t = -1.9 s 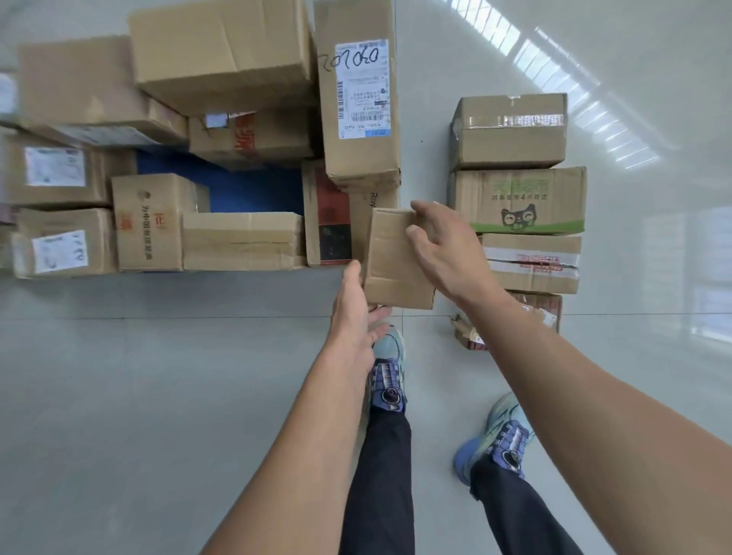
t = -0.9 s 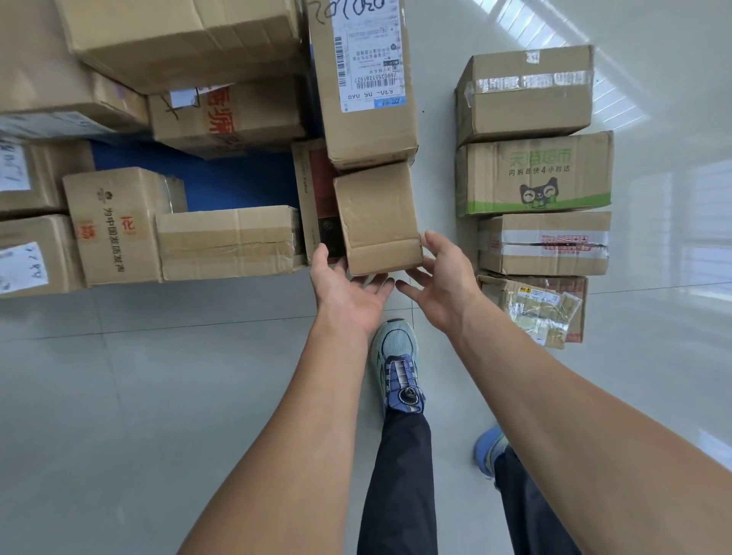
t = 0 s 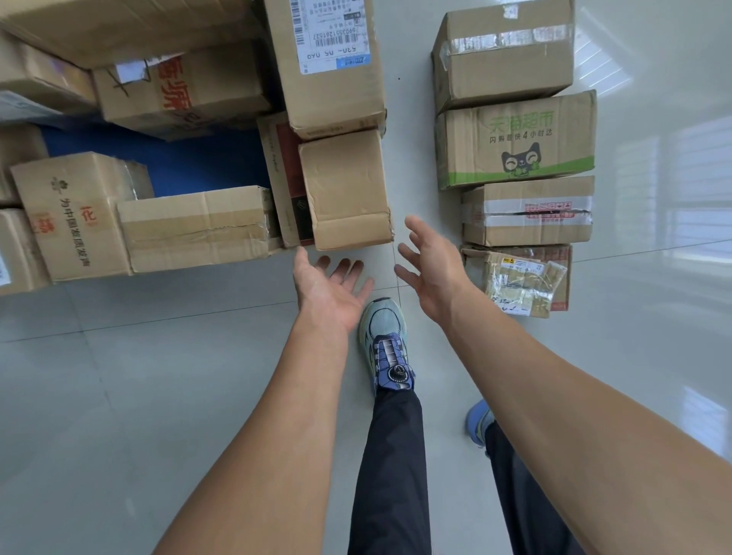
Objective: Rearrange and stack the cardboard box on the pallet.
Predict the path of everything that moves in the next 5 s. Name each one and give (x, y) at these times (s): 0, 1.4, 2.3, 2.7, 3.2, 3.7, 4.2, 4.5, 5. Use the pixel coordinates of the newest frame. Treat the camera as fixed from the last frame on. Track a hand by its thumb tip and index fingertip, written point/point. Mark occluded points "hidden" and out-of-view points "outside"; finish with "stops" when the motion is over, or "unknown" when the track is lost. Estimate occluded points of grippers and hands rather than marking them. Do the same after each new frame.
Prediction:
small crumpled box wrapped in clear tape: (522, 284) (362, 393) (233, 197) (244, 206) (256, 204) (266, 202) (283, 200) (283, 201) (278, 203)
left hand: (309, 246)/(334, 253) (292, 352)/(325, 341) (204, 111)/(248, 141) (214, 127)/(252, 149) (233, 174)/(249, 145) (242, 184)/(254, 147) (259, 197)/(253, 143) (257, 200)/(248, 145) (255, 180)/(228, 123)
right hand: (410, 222)/(405, 224) (410, 372)/(394, 344) (243, 263)/(278, 247) (245, 275)/(281, 254) (249, 277)/(286, 255) (255, 274)/(289, 254) (339, 272)/(340, 248) (393, 241)/(414, 203) (382, 232)/(411, 198)

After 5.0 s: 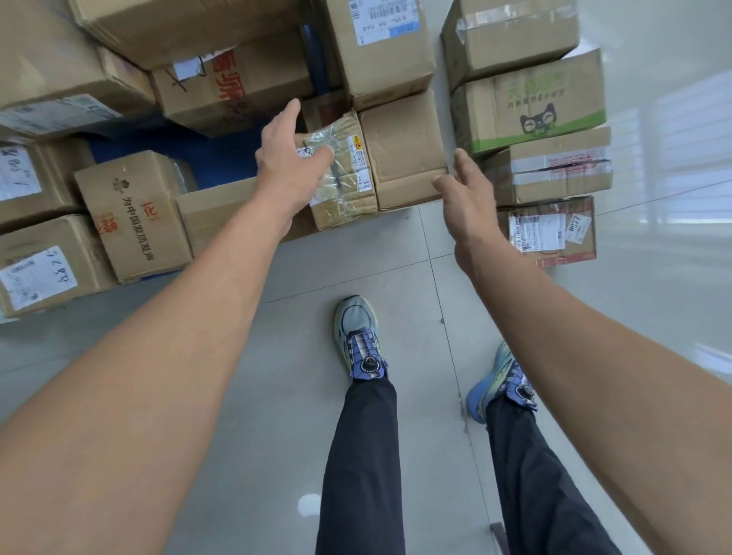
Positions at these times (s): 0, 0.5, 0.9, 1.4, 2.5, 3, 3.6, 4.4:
cardboard box with white and red tape: (555, 167) (555, 167) (555, 167) (561, 159) (398, 36) (151, 171) (229, 185) (249, 185)
left hand: (324, 148)/(293, 99) (526, 150)/(504, 109) (556, 175)/(510, 162) (560, 169)/(554, 161) (190, 42)/(215, 85) outside/(28, 180) (128, 197)/(148, 195) (150, 201)/(168, 198)
right hand: (440, 184)/(459, 153) (564, 180)/(570, 155) (623, 177)/(625, 155) (617, 170)/(619, 157) outside (165, 115)/(172, 64) (249, 148)/(246, 126) (268, 147)/(271, 124)

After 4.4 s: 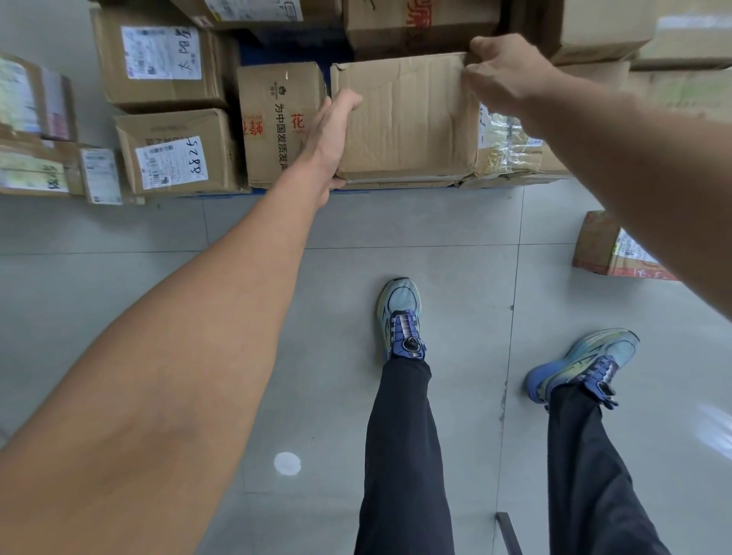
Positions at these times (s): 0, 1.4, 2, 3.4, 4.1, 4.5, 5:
red-striped box with white labels: (618, 249) (618, 249) (622, 243) (472, 285) (263, 190) (259, 120) (288, 117)
left hand: (365, 98)/(345, 107) (729, 190)/(660, 162) (694, 245)/(656, 253) (485, 331)/(464, 307) (54, 214)/(104, 202) (112, 118)/(144, 125) (173, 117)/(203, 132)
right hand: (478, 75)/(473, 56) outside outside/(720, 235) (620, 315)/(594, 266) (268, 181)/(238, 120) (253, 71)/(267, 17) (294, 86)/(296, 68)

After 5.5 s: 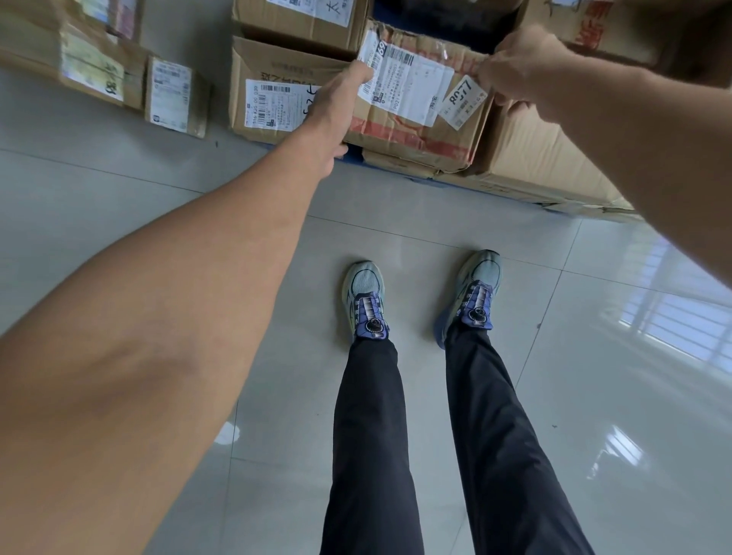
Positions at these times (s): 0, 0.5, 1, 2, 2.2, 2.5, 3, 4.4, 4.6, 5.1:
red-striped box with white labels: (420, 97) (426, 96) (429, 96) (436, 93) stops
left hand: (372, 77)/(372, 86) (377, 75)/(389, 94) (387, 58)/(372, 74) outside outside outside outside outside outside outside
right hand: (489, 71)/(486, 80) (474, 68)/(482, 70) (476, 50)/(484, 53) outside outside outside outside outside outside unknown

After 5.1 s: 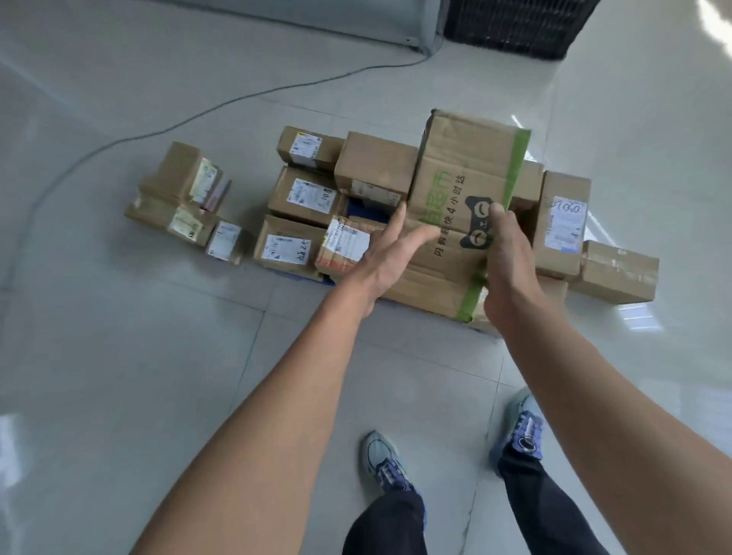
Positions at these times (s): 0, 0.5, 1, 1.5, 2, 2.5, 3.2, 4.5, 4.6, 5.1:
box with green stripe and cat logo: (463, 214) (289, 209) (270, 207) (287, 207) (294, 206) (294, 206) (296, 180) stops
worn brown box with torn flap: (169, 215) (169, 215) (169, 215) (169, 215) (169, 215) (169, 215) (169, 215) (184, 222) (183, 222) (164, 209)
left hand: (441, 228)/(404, 201) (250, 202)/(250, 207) (238, 200)/(241, 199) (245, 202)/(250, 204) (236, 219)/(250, 229) (239, 228)/(253, 242) (196, 210)/(212, 224) (131, 175)/(138, 187) (134, 175)/(144, 189) (103, 159)/(124, 176)
right hand: (493, 207)/(471, 212) (307, 194)/(312, 202) (284, 197)/(285, 202) (292, 200)/(299, 204) (291, 214)/(301, 209) (291, 223)/(301, 211) (278, 186)/(285, 185) (169, 190)/(162, 197) (167, 188)/(163, 196) (151, 165)/(159, 180)

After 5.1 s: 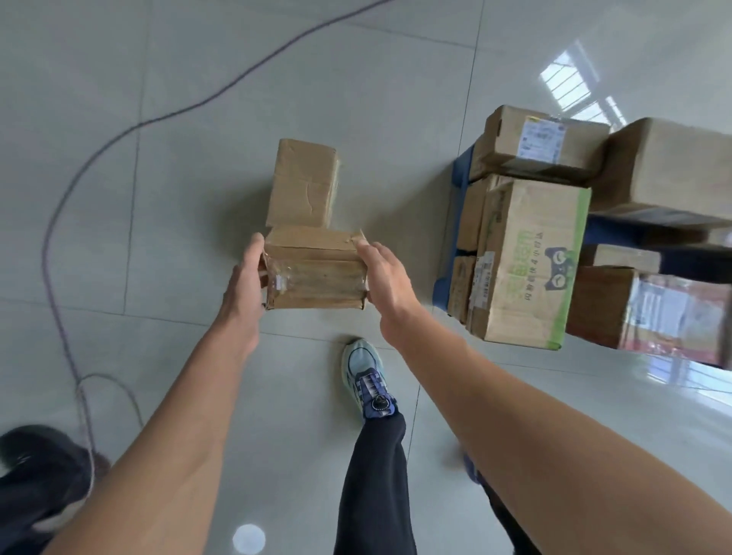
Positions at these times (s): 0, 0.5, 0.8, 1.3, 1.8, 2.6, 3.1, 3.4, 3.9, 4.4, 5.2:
worn brown box with torn flap: (315, 269) (489, 277) (589, 276) (584, 285) (587, 305) (579, 326) stops
left hand: (257, 236)/(284, 250) (446, 273)/(417, 258) (532, 279)/(542, 278) (548, 282)/(497, 274) (523, 310)/(501, 303) (519, 334)/(485, 315) (525, 340)/(487, 314) (519, 343)/(484, 320) (415, 306)/(409, 292) (307, 218)/(325, 227) (363, 45)/(357, 91)
right hand: (359, 240)/(353, 252) (586, 274)/(557, 257) (705, 305)/(655, 277) (654, 305)/(629, 293) (660, 326)/(631, 320) (654, 348)/(620, 341) (648, 351)/(614, 340) (673, 352)/(647, 359) (620, 301)/(585, 268) (446, 252)/(438, 239) (423, 168)/(423, 180)

